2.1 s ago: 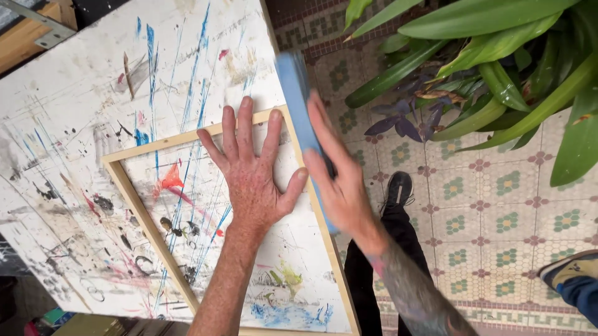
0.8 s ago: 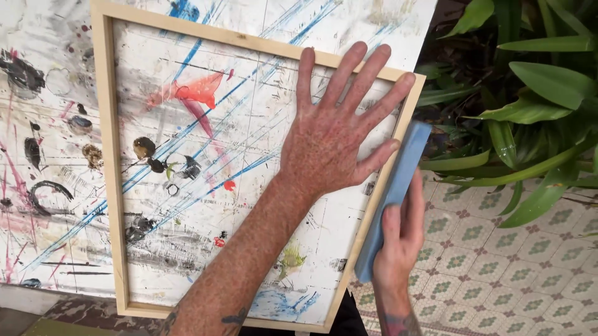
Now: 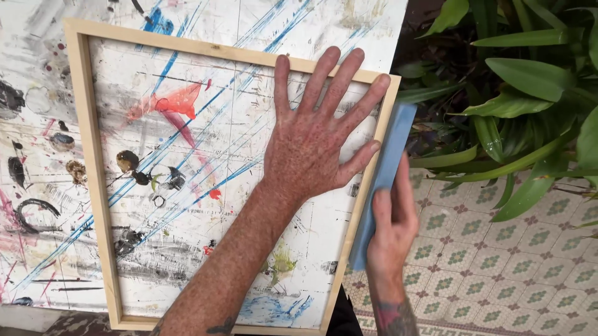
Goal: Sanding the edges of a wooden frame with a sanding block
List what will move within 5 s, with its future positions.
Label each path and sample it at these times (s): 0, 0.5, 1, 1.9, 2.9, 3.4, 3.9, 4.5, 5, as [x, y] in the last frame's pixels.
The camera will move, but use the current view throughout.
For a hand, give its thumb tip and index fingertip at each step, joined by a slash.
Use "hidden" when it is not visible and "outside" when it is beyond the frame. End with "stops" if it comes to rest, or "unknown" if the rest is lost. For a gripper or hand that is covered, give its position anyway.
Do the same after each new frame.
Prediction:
blue sanding block: [384, 183] [380, 203] [401, 116] [415, 77] [371, 183] [362, 220] [354, 181] [360, 139] [344, 209]
light wooden frame: [224, 182] [232, 188] [230, 186] [234, 189] [316, 192] [332, 194] [321, 173] stops
left hand: [385, 142]/[390, 78] [385, 139]/[391, 75] [385, 140]/[391, 76] [383, 138]/[388, 76] [373, 145]/[372, 87] [373, 146]/[376, 87] [377, 150]/[378, 91] stops
right hand: [385, 183]/[411, 149] [382, 197]/[404, 165] [393, 142]/[425, 103] [404, 112]/[435, 70] [365, 206]/[387, 171] [354, 231]/[374, 199] [349, 210]/[365, 176] [354, 179]/[373, 138] [339, 230]/[355, 198]

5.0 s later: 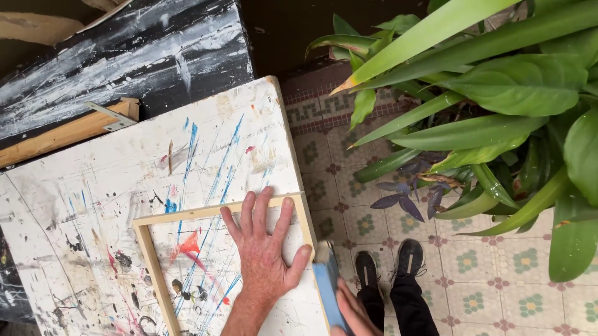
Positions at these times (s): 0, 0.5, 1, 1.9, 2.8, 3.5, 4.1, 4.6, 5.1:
blue sanding block: [329, 294] [326, 286] [309, 192] [308, 201] [342, 306] outside outside stops
light wooden frame: [241, 289] [234, 312] [225, 309] [223, 294] [223, 303] [252, 314] [254, 292] stops
left hand: [307, 249]/[291, 204] [309, 246]/[291, 202] [315, 236]/[291, 193] [313, 231]/[283, 190] [312, 233]/[283, 191] [316, 242]/[313, 209] [308, 280]/[314, 232] [316, 275]/[315, 222] outside/[313, 295]
right hand: [331, 316]/[335, 282] [325, 299]/[334, 257] [310, 218]/[328, 174] [304, 221]/[325, 181] [338, 301]/[358, 266] outside outside outside outside

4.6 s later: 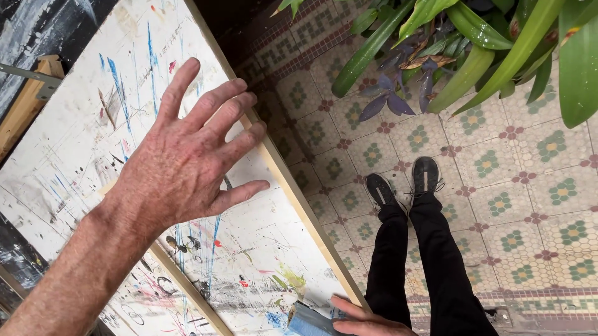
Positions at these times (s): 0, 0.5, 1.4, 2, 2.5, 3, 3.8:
blue sanding block: [311, 322] [312, 321] [310, 324] [309, 324] [310, 322] [310, 282] [309, 213]
light wooden frame: [241, 233] [237, 231] [240, 234] [238, 232] [238, 236] [213, 223] [196, 212]
left hand: [274, 189]/[260, 131] [312, 265]/[291, 218] [263, 166]/[262, 124] [259, 166]/[239, 108] [247, 134]/[214, 71] [240, 127]/[214, 78] [243, 126]/[210, 81]

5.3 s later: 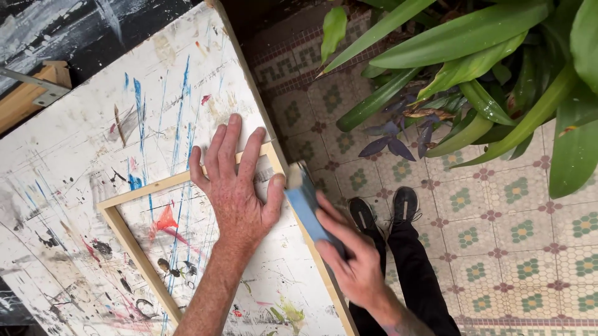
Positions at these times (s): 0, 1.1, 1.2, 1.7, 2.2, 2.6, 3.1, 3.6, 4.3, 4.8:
blue sanding block: [313, 222] [280, 135] [313, 224] [318, 229] [294, 167] [299, 175] [281, 127] [296, 177] [281, 147] [282, 154]
right hand: [316, 231]/[315, 201] [294, 178]/[292, 143] [314, 236]/[317, 206] [318, 244]/[321, 214] [307, 201]/[307, 170] [310, 206]/[311, 175] [293, 168]/[293, 131] [297, 191]/[299, 149] [286, 171]/[285, 129] [292, 184]/[290, 142]

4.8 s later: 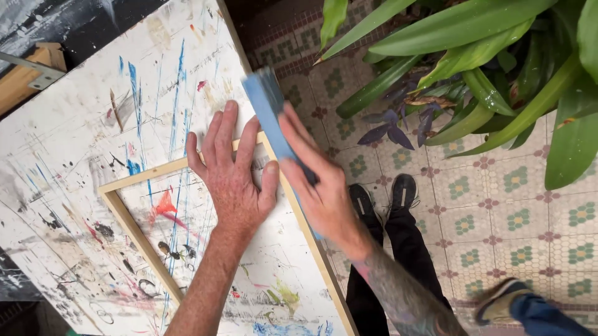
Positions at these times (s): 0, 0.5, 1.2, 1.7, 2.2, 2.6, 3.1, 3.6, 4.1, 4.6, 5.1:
blue sanding block: [280, 143] [307, 215] [279, 122] [289, 170] [310, 209] [307, 197] [289, 135] [287, 125] [292, 145] [290, 113] [307, 195]
light wooden frame: [232, 250] [233, 254] [234, 250] [230, 255] [231, 256] [228, 244] [226, 242] [224, 240] [223, 240] [228, 250] [230, 242]
left hand: [274, 165]/[262, 125] [275, 163]/[262, 122] [276, 157]/[262, 118] [274, 161]/[260, 120] [290, 157]/[264, 119] [285, 153]/[256, 117] [285, 150]/[257, 114] [286, 149]/[257, 113] [284, 150]/[255, 116] [283, 153]/[263, 112] [280, 158]/[266, 117]
right hand: [290, 173]/[288, 131] [308, 226]/[311, 192] [287, 155]/[288, 115] [292, 184]/[293, 141] [305, 205]/[320, 157] [298, 199]/[319, 149] [287, 158]/[301, 108] [289, 160]/[309, 111] [291, 170]/[309, 124] [297, 149]/[304, 104] [314, 211]/[315, 179]

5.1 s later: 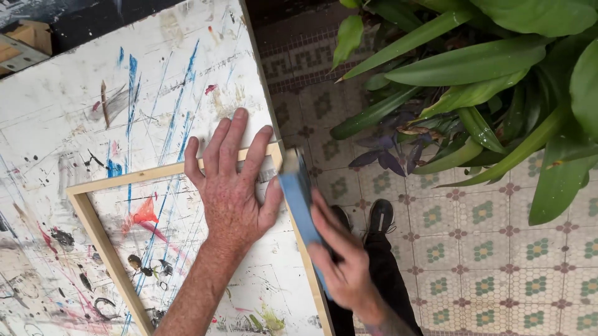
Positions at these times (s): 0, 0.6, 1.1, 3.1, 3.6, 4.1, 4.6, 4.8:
blue sanding block: [303, 217] [298, 185] [287, 130] hidden outside outside outside outside
light wooden frame: [210, 261] [208, 257] [214, 270] [231, 274] [231, 274] [212, 236] [216, 255] [218, 244]
left hand: [282, 176]/[269, 132] [282, 174]/[269, 129] [284, 176]/[270, 134] [301, 196]/[279, 149] [303, 257]/[325, 233] outside outside outside
right hand: [309, 234]/[313, 201] [307, 215]/[312, 185] [292, 168]/[297, 128] unknown

